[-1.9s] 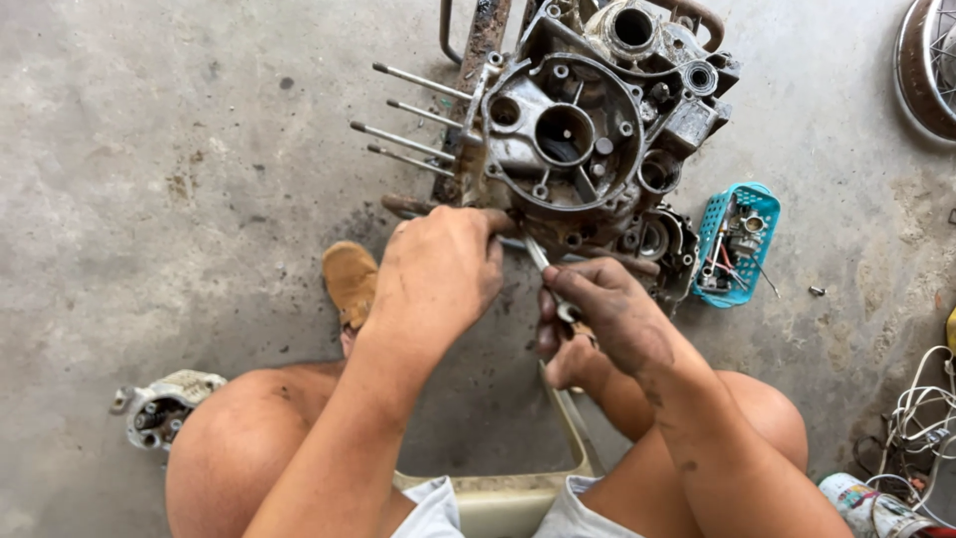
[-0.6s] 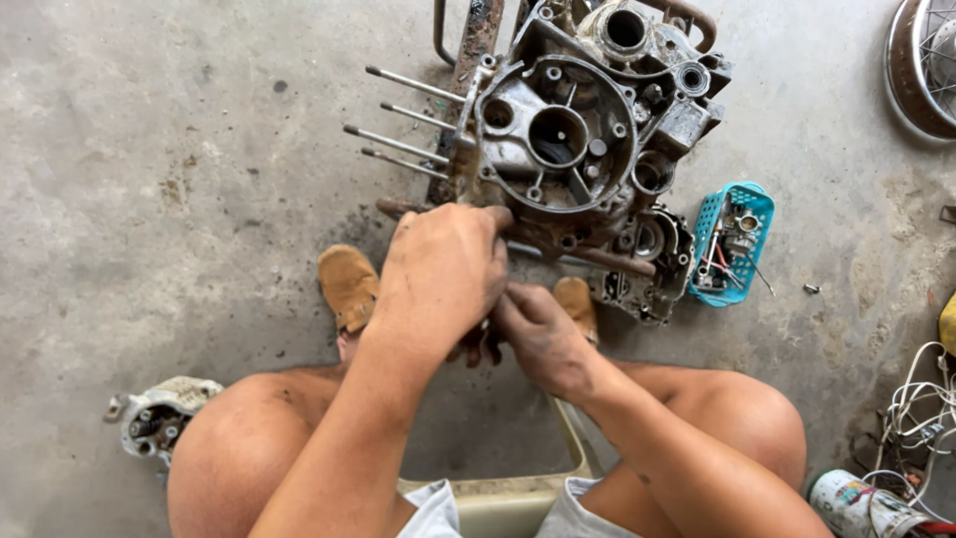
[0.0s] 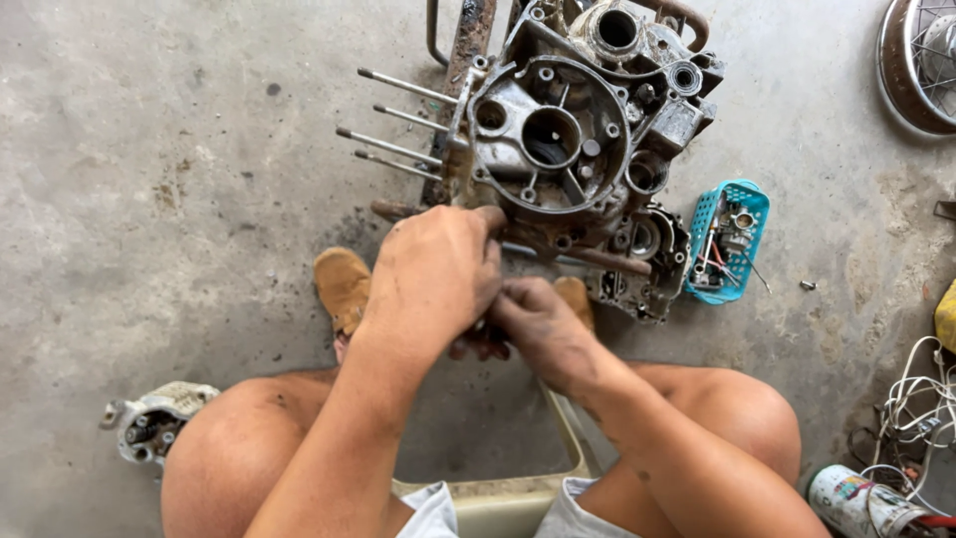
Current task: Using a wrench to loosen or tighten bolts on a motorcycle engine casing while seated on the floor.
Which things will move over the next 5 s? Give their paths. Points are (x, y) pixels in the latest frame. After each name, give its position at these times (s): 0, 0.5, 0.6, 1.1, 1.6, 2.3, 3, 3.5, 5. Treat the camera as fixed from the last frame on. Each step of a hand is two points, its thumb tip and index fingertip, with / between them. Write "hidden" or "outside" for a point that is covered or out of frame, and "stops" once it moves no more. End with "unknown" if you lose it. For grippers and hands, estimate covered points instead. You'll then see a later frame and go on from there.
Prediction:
silver open-end wrench: hidden (510, 283) (514, 283) (541, 281) (480, 332) (500, 303) (518, 277) (501, 282) (501, 278)
left hand: (483, 242)/(488, 243) (485, 254)/(489, 251) (486, 251)/(490, 248) (487, 244)/(481, 258) (488, 246)/(485, 259) (488, 245)/(487, 259) (490, 247)/(486, 262) (481, 243)/(493, 257) (487, 236)/(502, 239)
right hand: (478, 293)/(470, 323) (505, 291)/(497, 321) (475, 304)/(471, 329) (531, 288)/(534, 326) (483, 293)/(477, 323) (476, 288)/(467, 328) (518, 287)/(508, 307) (481, 290)/(468, 318) (482, 282)/(463, 316)

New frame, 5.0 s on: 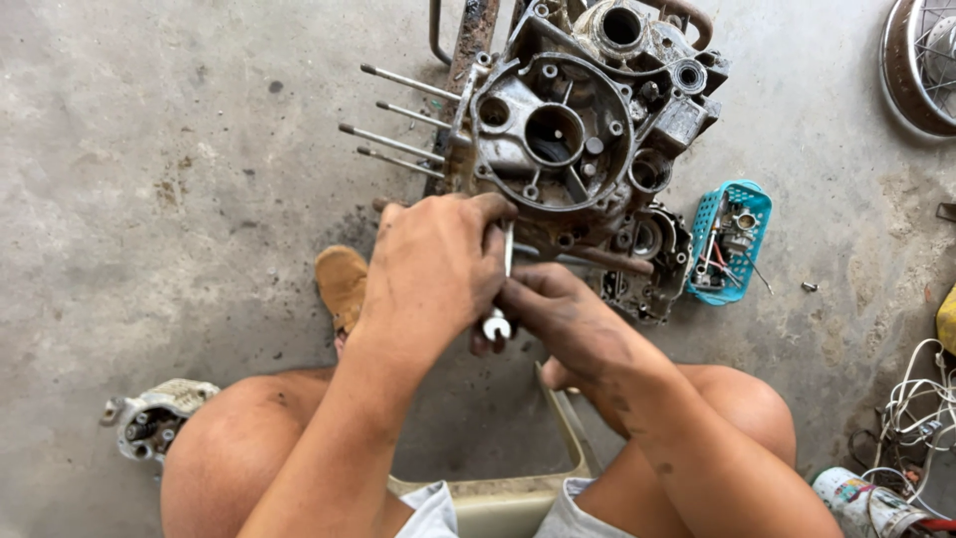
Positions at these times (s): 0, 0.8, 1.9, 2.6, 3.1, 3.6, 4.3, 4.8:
silver open-end wrench: (505, 272) (539, 270) hidden (494, 320) (517, 295) (540, 270) (516, 281) (542, 274)
left hand: (491, 229)/(505, 233) (489, 242)/(492, 253) (498, 238)/(499, 244) (500, 235)/(500, 251) (500, 247)/(492, 267) (489, 239)/(491, 253) stops
right hand: (485, 276)/(466, 310) (529, 271)/(526, 307) (483, 275)/(490, 287) (481, 266)/(483, 297) (479, 285)/(480, 315) (534, 270)/(521, 305) (504, 279)/(502, 310) (533, 282)/(535, 321)

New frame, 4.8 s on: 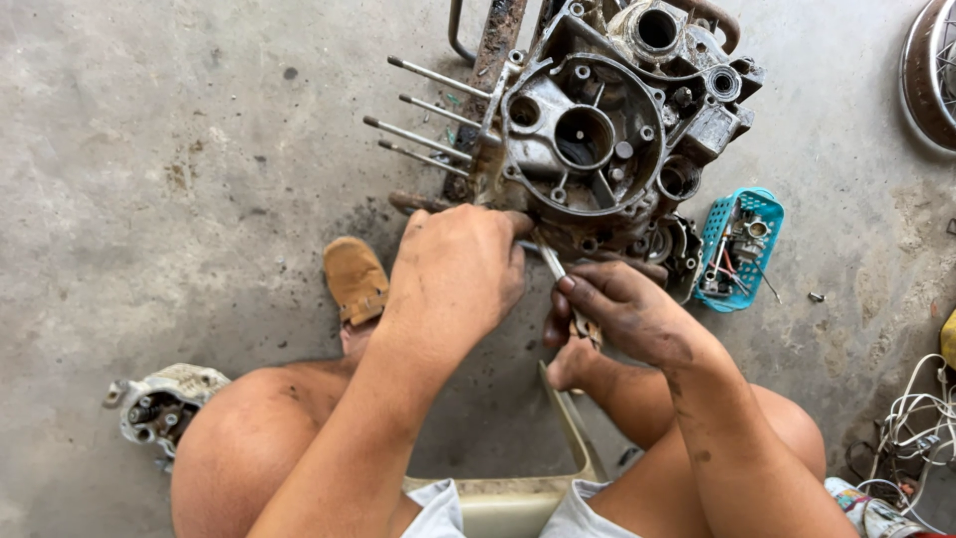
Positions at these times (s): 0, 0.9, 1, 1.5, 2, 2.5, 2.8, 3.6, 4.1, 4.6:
silver open-end wrench: (560, 278) (562, 279) (530, 281) (538, 279) (561, 276) (538, 335) (529, 322) (505, 285) (527, 283) (548, 281)
left hand: (513, 248)/(507, 257) (509, 254)/(503, 265) (511, 253)/(501, 267) (514, 257)/(508, 268) (515, 255)/(514, 255) (516, 264)/(511, 275) (498, 256)/(503, 268) (482, 233)/(507, 243) (487, 245)/(493, 257) (490, 240)/(500, 257)
right hand: (551, 286)/(551, 325) (546, 285)/(549, 319) (525, 288)/(518, 313) (532, 276)/(525, 306) (552, 273)/(548, 306) (514, 292)/(515, 310) (489, 297)/(492, 321) (487, 297)/(490, 328) (526, 298)/(515, 311) (550, 283)/(541, 311)

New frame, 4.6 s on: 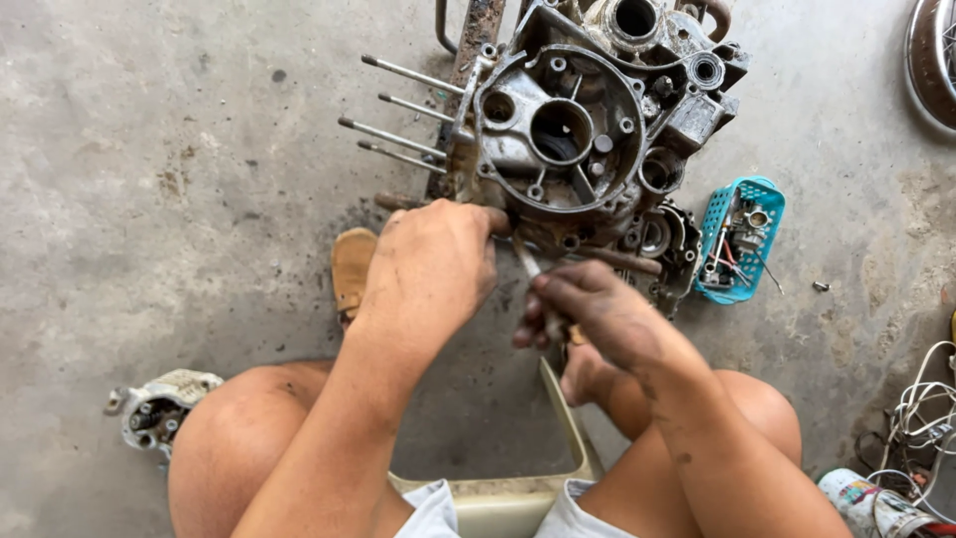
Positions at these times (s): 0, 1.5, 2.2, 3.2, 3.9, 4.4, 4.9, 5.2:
silver open-end wrench: (535, 276) (526, 278) (470, 329) (489, 282) (496, 276) (501, 285) (526, 280) (546, 279)
right hand: (537, 278)/(529, 306) (527, 282)/(516, 308) (468, 294)/(470, 321) (478, 280)/(489, 303) (485, 282)/(503, 293) (478, 296)/(486, 324) (513, 288)/(516, 327) (528, 296)/(544, 342)

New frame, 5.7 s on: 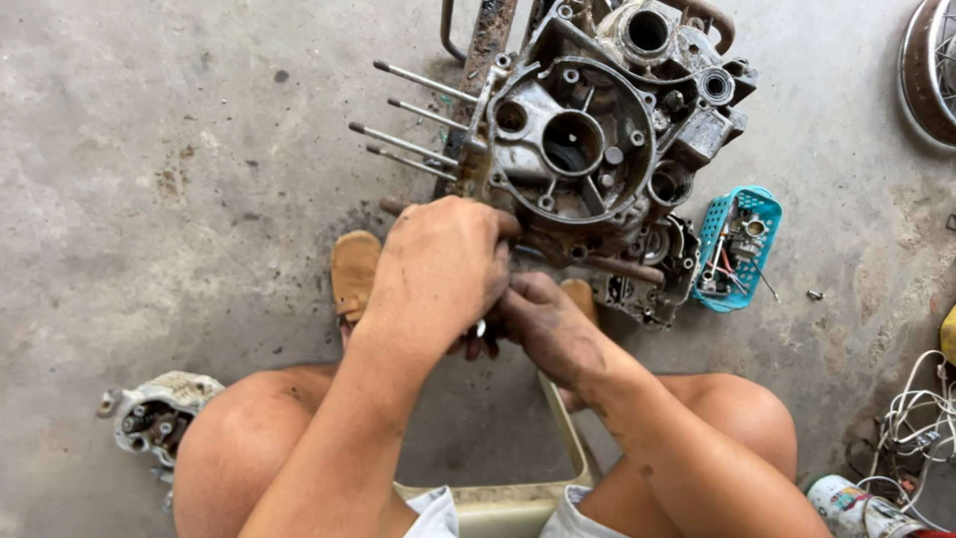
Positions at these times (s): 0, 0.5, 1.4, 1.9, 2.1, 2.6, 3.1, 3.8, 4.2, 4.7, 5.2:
silver open-end wrench: (481, 326) (527, 291) (525, 290) (496, 292) (538, 288) (506, 292) (514, 288) (524, 282) (512, 287) (535, 283) (555, 279)
left hand: (500, 243)/(492, 256) (499, 247)/(490, 263) (496, 247)/(491, 261) (501, 238)/(508, 250) (500, 247)/(493, 263) (504, 242)/(509, 253) (501, 248)/(491, 262) (498, 242)/(495, 260) (494, 234)/(504, 240) (500, 241)/(497, 254) (505, 243)/(499, 259)
right hand: (473, 278)/(475, 319) (520, 285)/(517, 326) (518, 291)/(522, 319) (475, 295)/(481, 330) (524, 292)/(526, 318) (492, 300)/(499, 334) (473, 290)/(477, 320) (508, 285)/(511, 323) (495, 283)/(494, 314) (467, 287)/(467, 307) (546, 275)/(550, 313)

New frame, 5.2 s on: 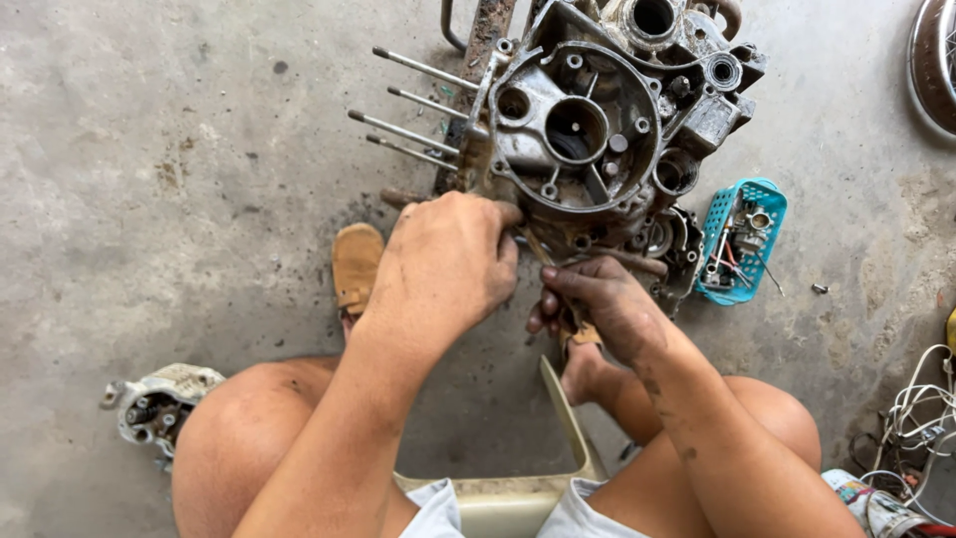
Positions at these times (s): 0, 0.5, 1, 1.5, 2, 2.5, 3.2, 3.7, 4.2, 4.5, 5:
silver open-end wrench: (551, 273) (523, 283) (533, 284) (543, 285) (558, 263) (518, 279) (482, 323) (511, 300) (537, 278) (546, 273) (560, 264)
left hand: (500, 238)/(495, 254) (509, 238)/(496, 258) (502, 235)/(486, 258) (504, 238)/(492, 263) (506, 254)/(487, 272) (505, 247)/(490, 271) (503, 233)/(493, 255) (505, 248)/(489, 272) stops
right hand: (543, 270)/(547, 308) (503, 279)/(501, 312) (471, 286)/(470, 308) (529, 290)/(537, 329) (541, 272)/(548, 282) (505, 277)/(499, 309) (480, 273)/(478, 298) (470, 292)/(467, 311) (533, 287)/(531, 321) (475, 300)/(477, 321) (565, 265)/(573, 300)

